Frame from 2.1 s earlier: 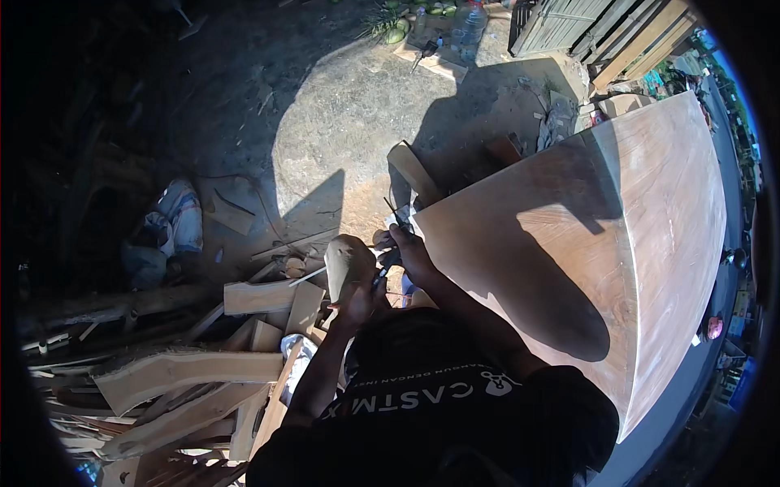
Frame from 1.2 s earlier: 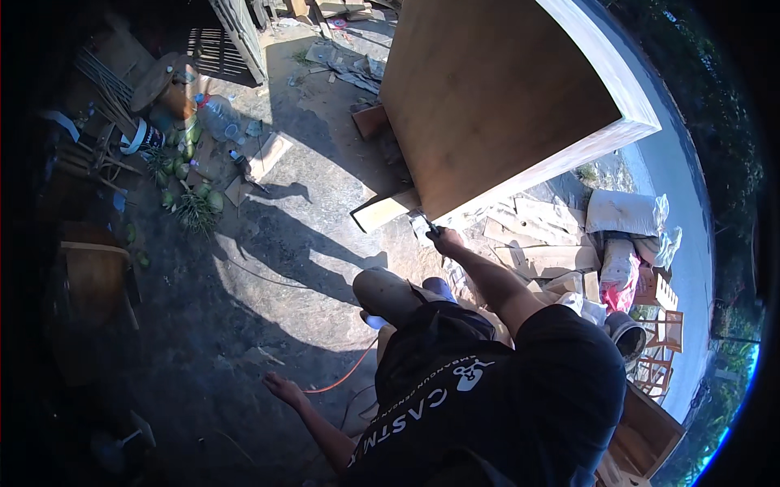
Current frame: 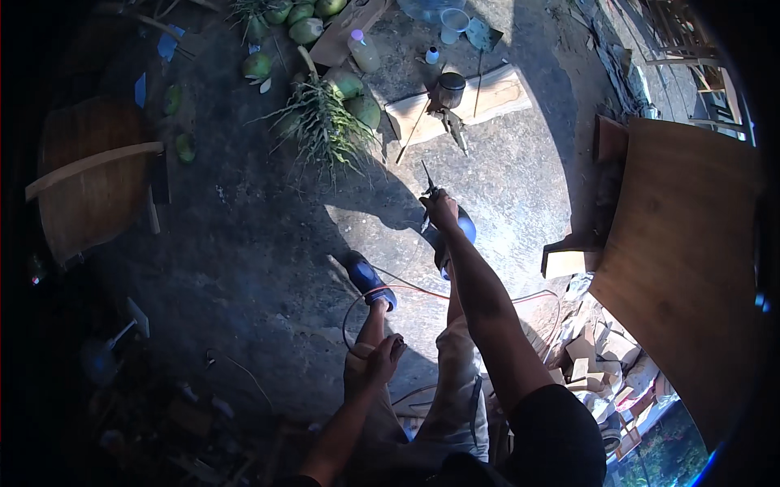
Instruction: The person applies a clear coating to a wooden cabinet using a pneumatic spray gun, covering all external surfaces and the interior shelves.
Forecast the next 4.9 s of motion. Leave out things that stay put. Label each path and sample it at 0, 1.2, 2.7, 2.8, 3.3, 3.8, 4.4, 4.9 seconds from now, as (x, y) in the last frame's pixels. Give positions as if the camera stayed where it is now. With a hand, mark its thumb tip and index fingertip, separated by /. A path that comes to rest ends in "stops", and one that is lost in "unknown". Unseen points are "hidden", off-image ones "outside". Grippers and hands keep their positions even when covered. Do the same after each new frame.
spray gun with black cup: (450, 110) (488, 170) outside outside outside outside outside outside
air blow gun with thin nozzle: (431, 190) (415, 126) hidden hidden hidden hidden hidden hidden
orange air hose: (408, 287) (459, 301) outside outside outside outside outside outside
left hand: (405, 344)/(400, 336) (407, 332)/(404, 318) outside outside outside outside outside outside
right hand: (420, 200)/(434, 197) (472, 191)/(481, 189) outside outside outside outside outside outside

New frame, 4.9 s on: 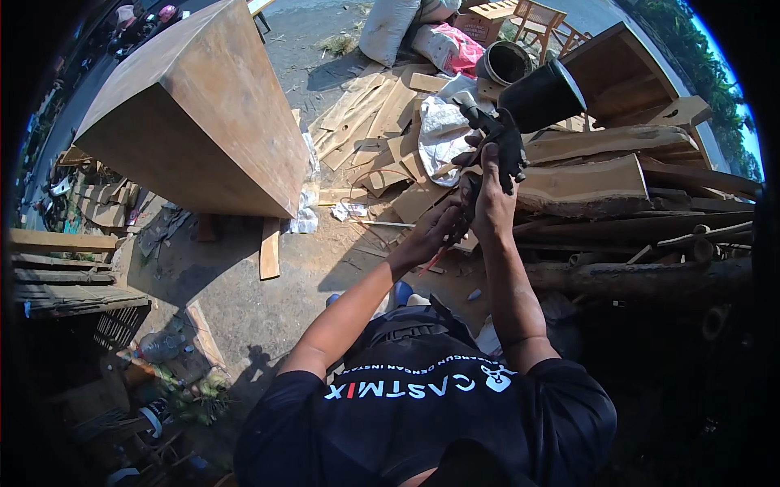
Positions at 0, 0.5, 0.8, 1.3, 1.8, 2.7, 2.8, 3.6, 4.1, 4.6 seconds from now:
spray gun with black cup: (505, 124) (486, 159) (493, 163) (455, 151) (242, 91) (205, 55) (205, 55) outside outside (263, 77)
orange air hose: (431, 261) (433, 272) (439, 271) (428, 271) (329, 218) (305, 121) (310, 115) (325, 92) (334, 81) (326, 137)
left hand: (458, 213)/(469, 204) (449, 233)/(456, 232) (456, 230)/(462, 231) (438, 226)/(445, 226) (302, 346)/(303, 346) (301, 310)/(302, 313) (302, 301)/(303, 304) (317, 315)/(320, 319) (323, 314)/(326, 317) (329, 280)/(329, 285)
right hand: (491, 145)/(476, 152) (466, 181)/(457, 197) (474, 181)/(466, 196) (445, 175)/(437, 188) (239, 117)/(244, 119) (205, 68)/(219, 81) (205, 67)/(219, 78) outside/(275, 5) outside/(275, 12) (268, 93)/(270, 100)

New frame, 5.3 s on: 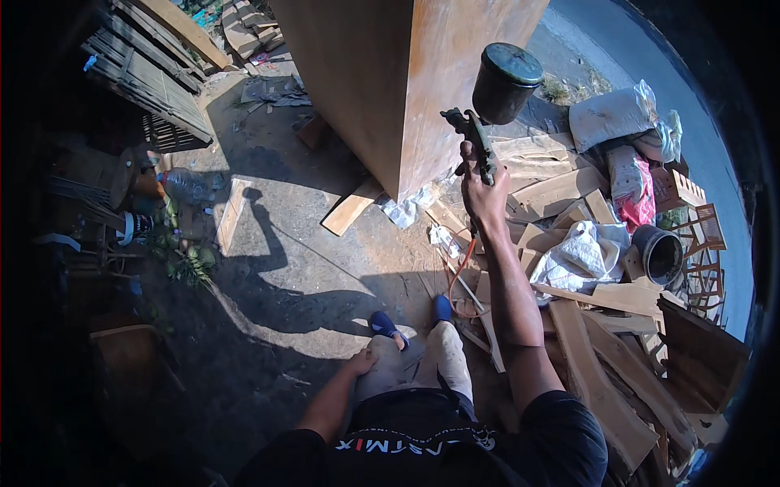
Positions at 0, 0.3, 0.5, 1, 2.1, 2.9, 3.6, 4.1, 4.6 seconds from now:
spray gun with black cup: (481, 122) (459, 162) (447, 181) (425, 213) (426, 199) (502, 52) (481, 130) (446, 185) (428, 209)
orange air hose: (459, 270) (451, 269) (443, 270) (419, 276) (426, 284) (464, 260) (470, 262) (449, 268) (424, 273)
left hand: (379, 357)/(370, 350) (393, 375)/(377, 357) (398, 378)/(380, 362) (392, 388)/(378, 375) (390, 379)/(377, 366) (382, 361)/(368, 346) (398, 373)/(375, 357) (400, 386)/(382, 368) (398, 391)/(380, 376)
right hand: (466, 148)/(467, 153) (447, 184)/(449, 186) (438, 200)/(440, 202) (418, 225)/(421, 226) (420, 220)/(421, 223) (484, 91)/(487, 78) (468, 157)/(471, 161) (441, 204)/(443, 205) (423, 222)/(425, 222)

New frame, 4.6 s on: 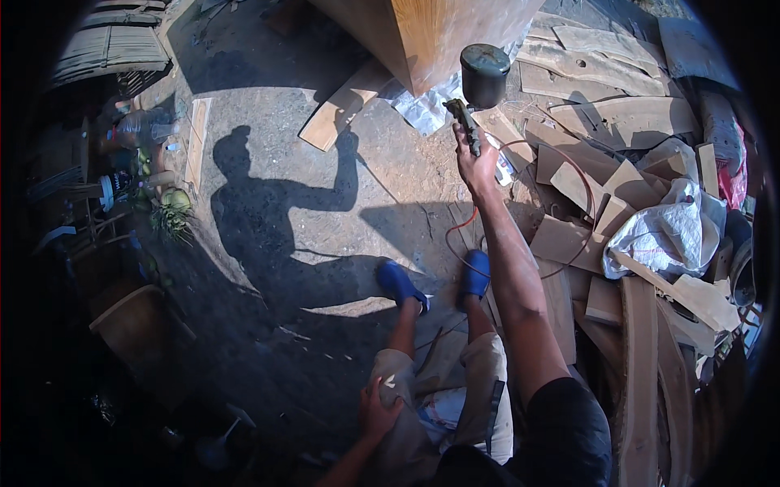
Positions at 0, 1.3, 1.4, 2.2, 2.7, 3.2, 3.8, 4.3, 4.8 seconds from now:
spray gun with black cup: (469, 108) (463, 131) (463, 131) (493, 90) outside hidden hidden hidden (526, 66)
orange air hose: (458, 228) (503, 149) (504, 150) (512, 245) (586, 335) hidden hidden (602, 347) (514, 237)
left hand: (401, 401)/(378, 377) (383, 405)/(362, 380) (383, 404)/(361, 379) (398, 398)/(377, 374) (409, 376)/(380, 351) (416, 359)/(387, 331) (417, 353)/(388, 325) (415, 367)/(387, 340) (407, 389)/(382, 364)
right hand: (459, 132)/(463, 132) (451, 150)/(457, 148) (452, 148)/(458, 147) (482, 119)/(491, 120) (634, 41)/(622, 68) unknown

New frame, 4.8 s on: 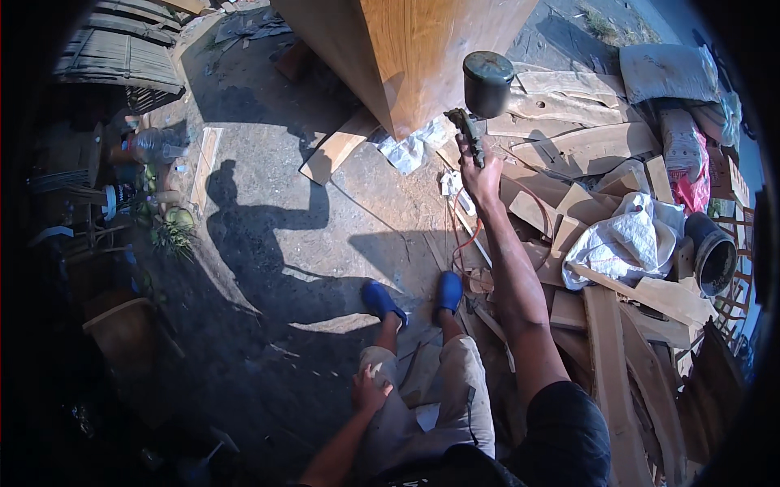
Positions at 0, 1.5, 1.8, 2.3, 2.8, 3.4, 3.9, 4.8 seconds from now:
spray gun with black cup: (473, 118) (466, 136) (498, 111) (598, 22) hidden hidden (529, 72) (465, 135)
orange air hose: (467, 242) (453, 237) (485, 253) (544, 288) (646, 361) (563, 247) (492, 235) (457, 218)
left hand: (390, 386)/(367, 364) (380, 389)/(360, 366) (387, 381)/(366, 359) (393, 368)/(369, 344) (395, 361)/(371, 331) (400, 368)/(381, 331) (398, 372)/(378, 340) (393, 385)/(369, 360)
right hand: (460, 142)/(469, 146) (456, 152)/(462, 158) (484, 134)/(491, 142) (577, 54)/(573, 84) unknown

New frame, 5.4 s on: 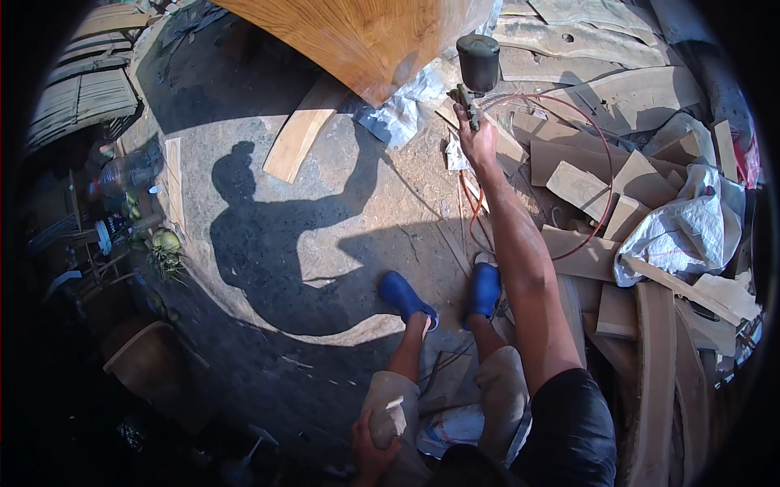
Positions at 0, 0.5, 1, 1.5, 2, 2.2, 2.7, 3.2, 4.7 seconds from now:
spray gun with black cup: (469, 94) (528, 28) hidden hidden hidden hidden hidden (533, 7) (524, 38)
orange air hose: (475, 213) (536, 242) (662, 402) hidden hidden hidden (659, 345) (523, 207) (528, 203)
left hand: (397, 440)/(368, 413) (412, 430)/(385, 403) (420, 412)/(390, 383) (427, 393)/(393, 364) (426, 388)/(393, 358) (425, 388)/(391, 358) (419, 404)/(389, 373) (404, 419)/(375, 392) (400, 428)/(374, 401)
right hand: (455, 108)/(466, 116) (513, 58)/(521, 69) unknown

